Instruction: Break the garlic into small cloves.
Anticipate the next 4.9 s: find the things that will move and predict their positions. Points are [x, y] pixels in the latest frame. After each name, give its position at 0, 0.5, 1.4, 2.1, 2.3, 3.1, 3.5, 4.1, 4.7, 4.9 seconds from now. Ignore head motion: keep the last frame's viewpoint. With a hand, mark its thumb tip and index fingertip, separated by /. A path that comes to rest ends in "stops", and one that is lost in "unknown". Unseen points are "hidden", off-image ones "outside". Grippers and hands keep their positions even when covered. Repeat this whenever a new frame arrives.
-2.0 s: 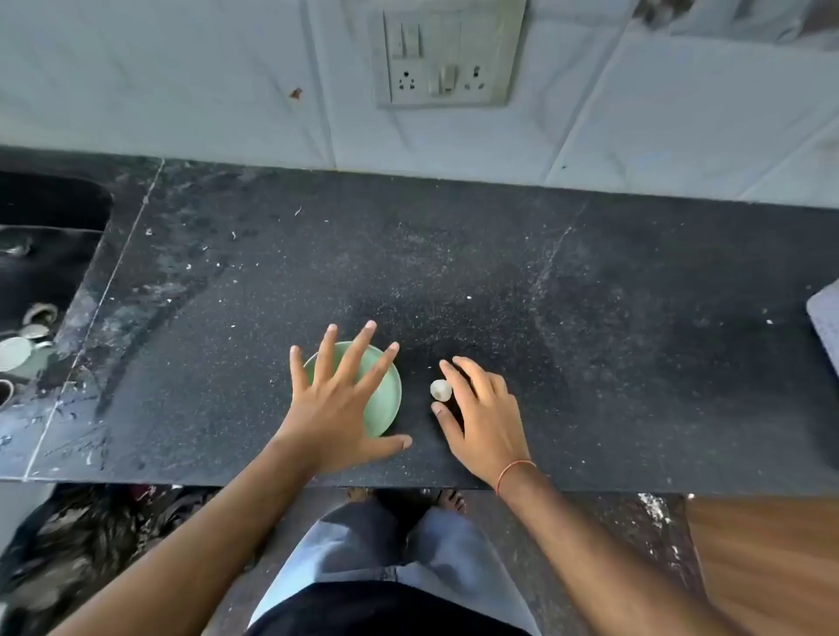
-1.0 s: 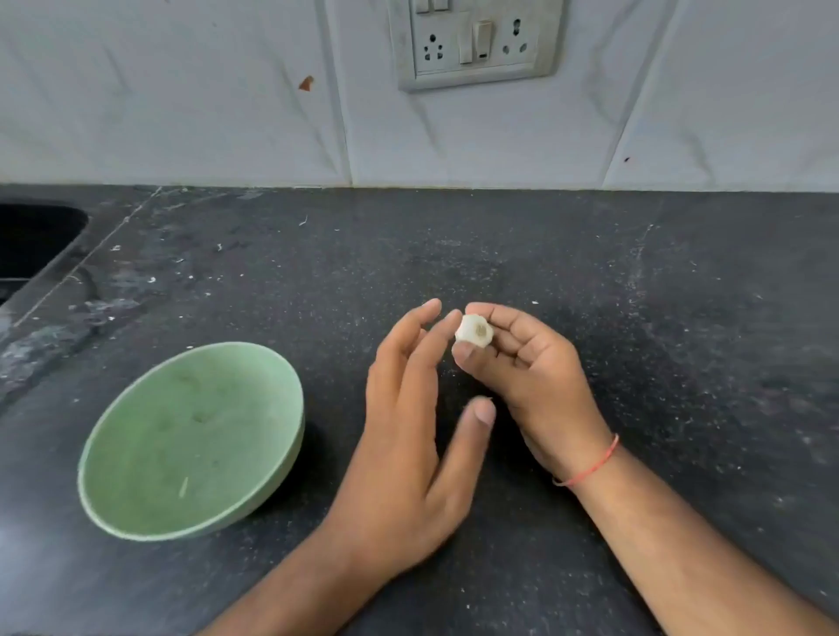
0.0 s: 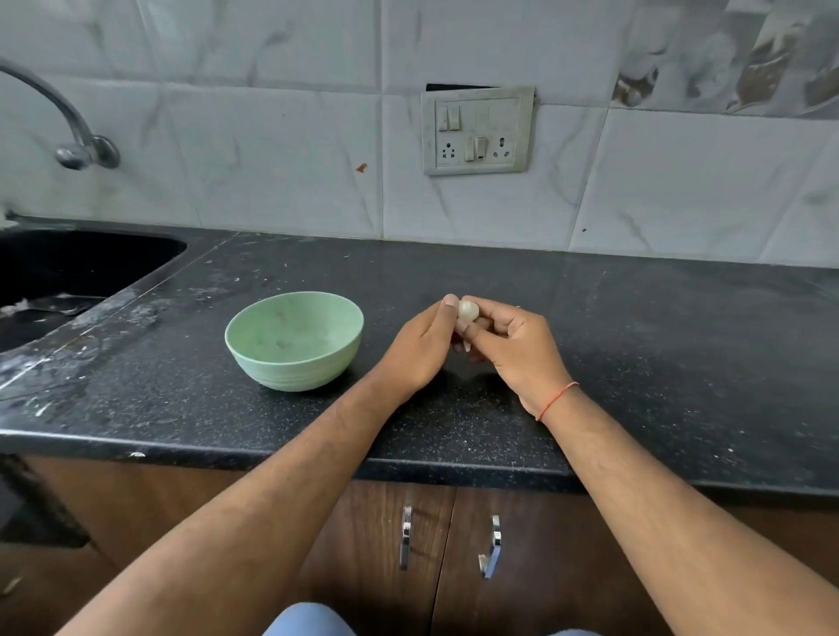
white garlic bulb: [468, 312] [459, 310] [462, 299] [473, 319] [477, 321] [493, 326] [496, 325] [489, 321] hidden hidden
left hand: [452, 296]/[470, 329] [449, 293]/[459, 328] [446, 287]/[466, 299] [466, 301]/[470, 329] [465, 291]/[462, 325] [494, 339]/[497, 292] [493, 339]/[492, 291] [497, 330]/[494, 290] [494, 287]/[506, 276] [489, 286]/[506, 283]
right hand: [460, 323]/[459, 301] [463, 309]/[464, 327] [459, 311]/[457, 339] [479, 292]/[484, 325] [470, 293]/[458, 305] [483, 308]/[488, 335] [482, 307]/[483, 332] [479, 296]/[481, 324] [483, 294]/[482, 314] [482, 296]/[482, 315]

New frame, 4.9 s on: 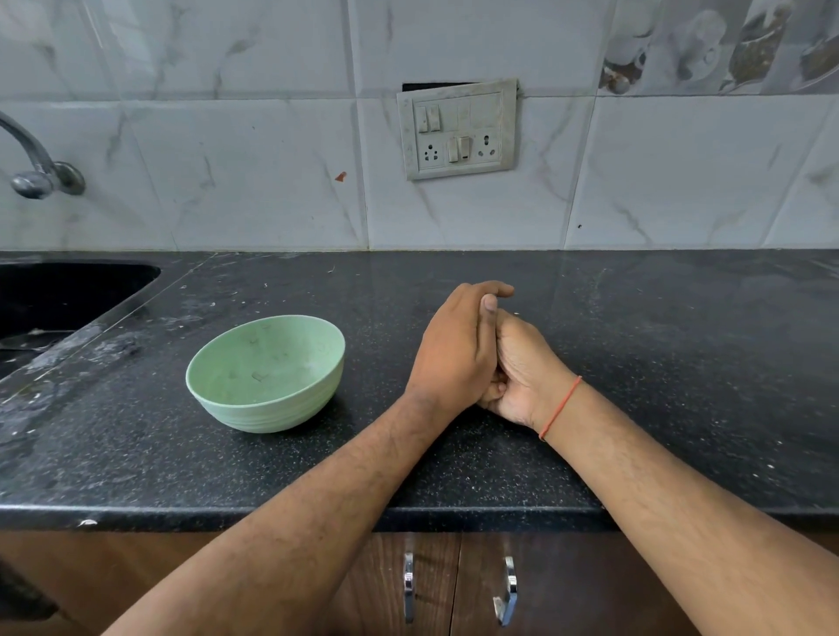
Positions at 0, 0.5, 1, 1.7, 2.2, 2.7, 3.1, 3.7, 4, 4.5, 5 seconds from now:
left hand: [483, 297]/[502, 292] [477, 294]/[494, 286] [480, 296]/[503, 301] [465, 286]/[483, 292] [474, 289]/[473, 316] [475, 288]/[484, 301] [471, 287]/[486, 299] [470, 330]/[478, 303] [464, 349]/[469, 321] [473, 304]/[480, 304] [500, 300]/[500, 307]
right hand: [476, 307]/[478, 330] [471, 308]/[472, 330] [475, 303]/[475, 334] [465, 294]/[465, 331] [475, 303]/[476, 339] [464, 305]/[478, 342] [470, 303]/[483, 341] [494, 306]/[463, 332] [481, 310]/[453, 338] [476, 304]/[451, 328] [484, 303]/[462, 307]

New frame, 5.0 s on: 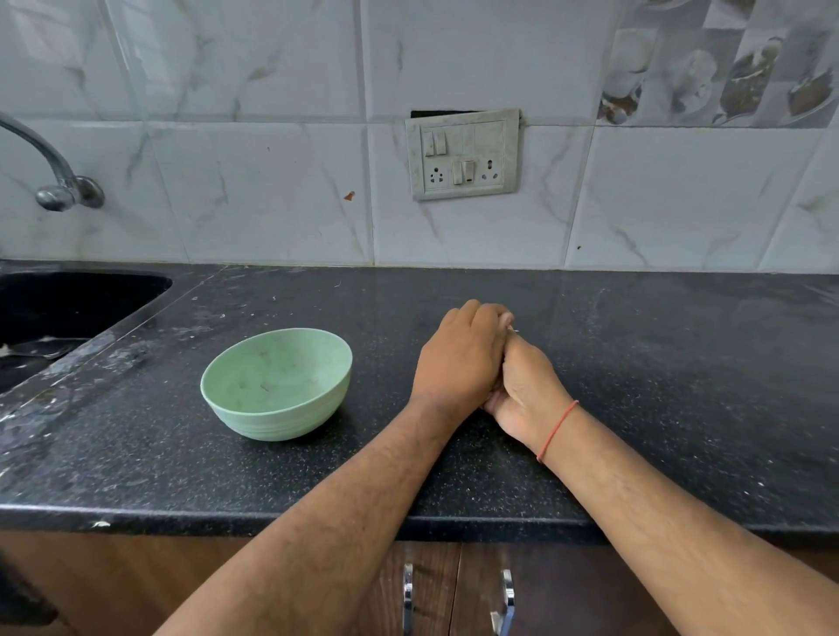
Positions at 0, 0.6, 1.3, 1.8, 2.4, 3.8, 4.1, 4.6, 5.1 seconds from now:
white garlic bulb: hidden [483, 345] [483, 347] [472, 340] [459, 333] hidden hidden hidden hidden
left hand: [501, 318]/[501, 324] [476, 342]/[483, 332] [459, 344]/[452, 325] [453, 327]/[467, 337] [442, 318]/[464, 320] [430, 326]/[450, 345] [438, 323]/[456, 343] [436, 317]/[456, 341] [431, 312]/[452, 323]
right hand: [486, 320]/[465, 323] [492, 316]/[472, 338] [478, 315]/[474, 341] [456, 324]/[444, 345] [453, 342]/[441, 339] [447, 323]/[431, 325] [453, 321]/[433, 316] [452, 320]/[435, 336] [451, 325]/[427, 314]

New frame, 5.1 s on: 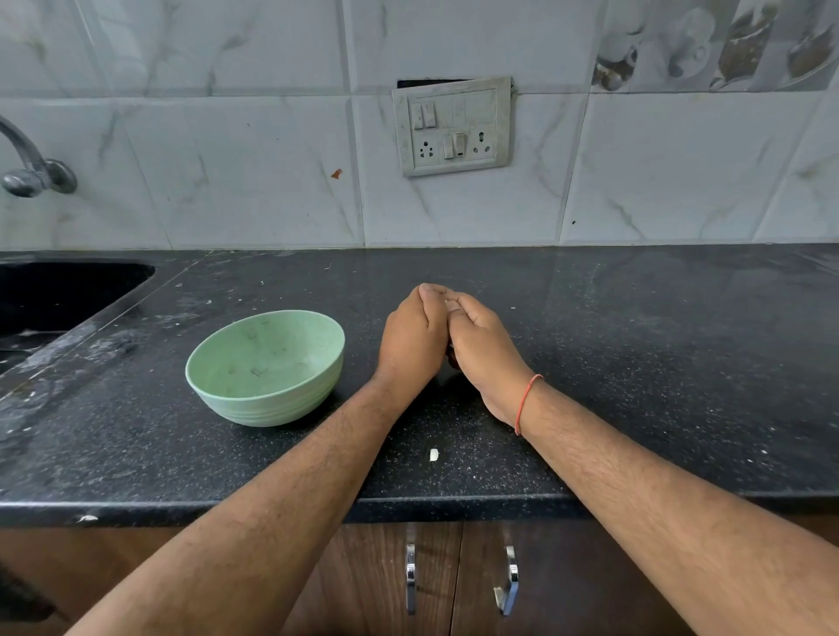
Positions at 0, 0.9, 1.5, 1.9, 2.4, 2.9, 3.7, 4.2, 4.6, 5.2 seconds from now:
white garlic bulb: hidden [463, 317] [454, 308] [447, 325] [432, 320] hidden hidden hidden hidden hidden
left hand: [425, 290]/[448, 301] [443, 283]/[459, 298] [447, 284]/[455, 304] [456, 321]/[463, 328] [418, 310]/[436, 304] [434, 304]/[450, 294] [439, 305]/[437, 334] [439, 302]/[440, 333] [430, 293]/[439, 322] [430, 295]/[437, 326]
right hand: [447, 302]/[421, 291] [452, 297]/[436, 295] [464, 293]/[444, 299] [469, 318]/[460, 327] [456, 352]/[452, 360] [448, 302]/[441, 310] [456, 303]/[440, 327] [440, 287]/[439, 332] [443, 288]/[420, 296] [448, 290]/[435, 327]

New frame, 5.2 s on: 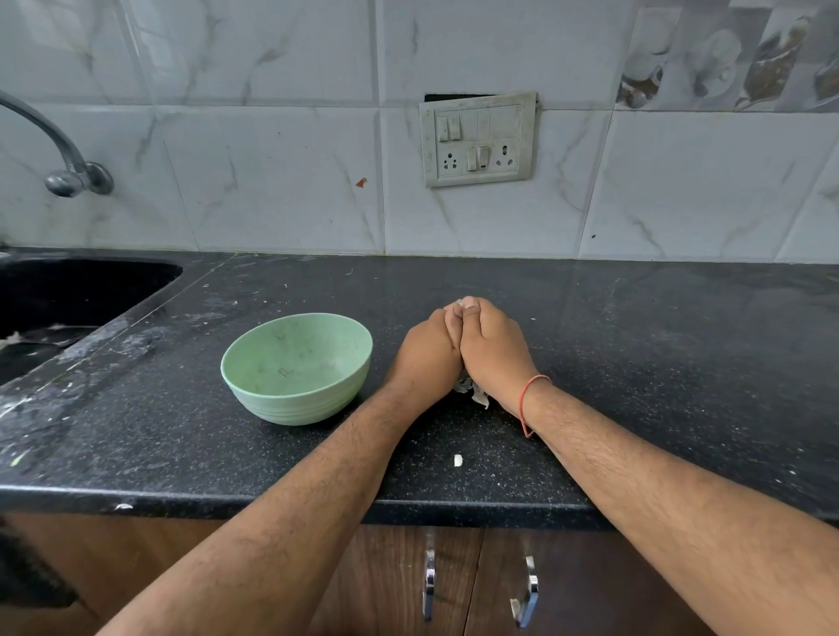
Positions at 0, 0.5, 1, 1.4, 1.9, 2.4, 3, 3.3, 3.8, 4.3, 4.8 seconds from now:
white garlic bulb: hidden hidden hidden [469, 319] [475, 320] [511, 326] [499, 325] [498, 325] [479, 325] [471, 313] hidden
left hand: [454, 303]/[459, 334] [448, 291]/[464, 328] [459, 298]/[460, 336] [458, 305]/[457, 347] [455, 305]/[457, 348] [460, 332]/[454, 376] [420, 334]/[430, 313] [442, 350]/[473, 354] [478, 313]/[461, 349] [477, 307]/[464, 334] [467, 302]/[471, 334]
right hand: [473, 299]/[458, 335] [462, 290]/[441, 309] [473, 299]/[454, 312] [487, 300]/[468, 322] [492, 300]/[471, 321] [530, 312]/[502, 322] [519, 308]/[492, 315] [517, 307]/[491, 314] [490, 306]/[473, 318] [491, 303]/[466, 315] [479, 299]/[466, 316]

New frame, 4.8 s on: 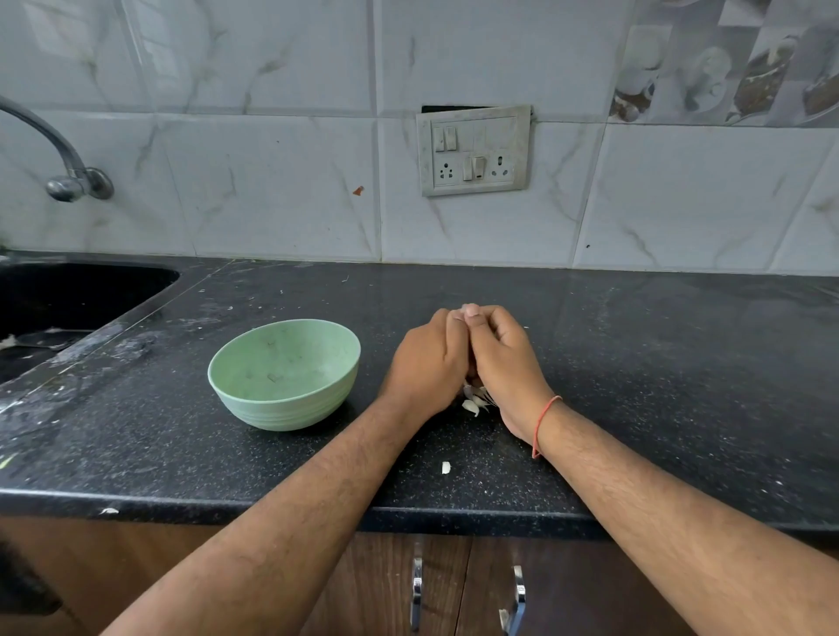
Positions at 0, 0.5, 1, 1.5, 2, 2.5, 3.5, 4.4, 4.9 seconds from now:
white garlic bulb: hidden hidden hidden [467, 325] [501, 340] [496, 343] [495, 331] [489, 329] [482, 315]
left hand: [458, 309]/[463, 341] [453, 303]/[469, 338] [457, 304]/[479, 335] [453, 305]/[468, 344] [469, 335]/[457, 371] [471, 335]/[473, 366] [469, 319]/[445, 369] [470, 311]/[467, 334] [477, 322]/[471, 310]
right hand: [470, 306]/[457, 323] [464, 309]/[451, 321] [476, 307]/[459, 318] [490, 307]/[468, 312] [519, 320]/[496, 327] [515, 320]/[489, 329] [511, 304]/[485, 315] [501, 301]/[485, 312] [477, 319]/[471, 304]

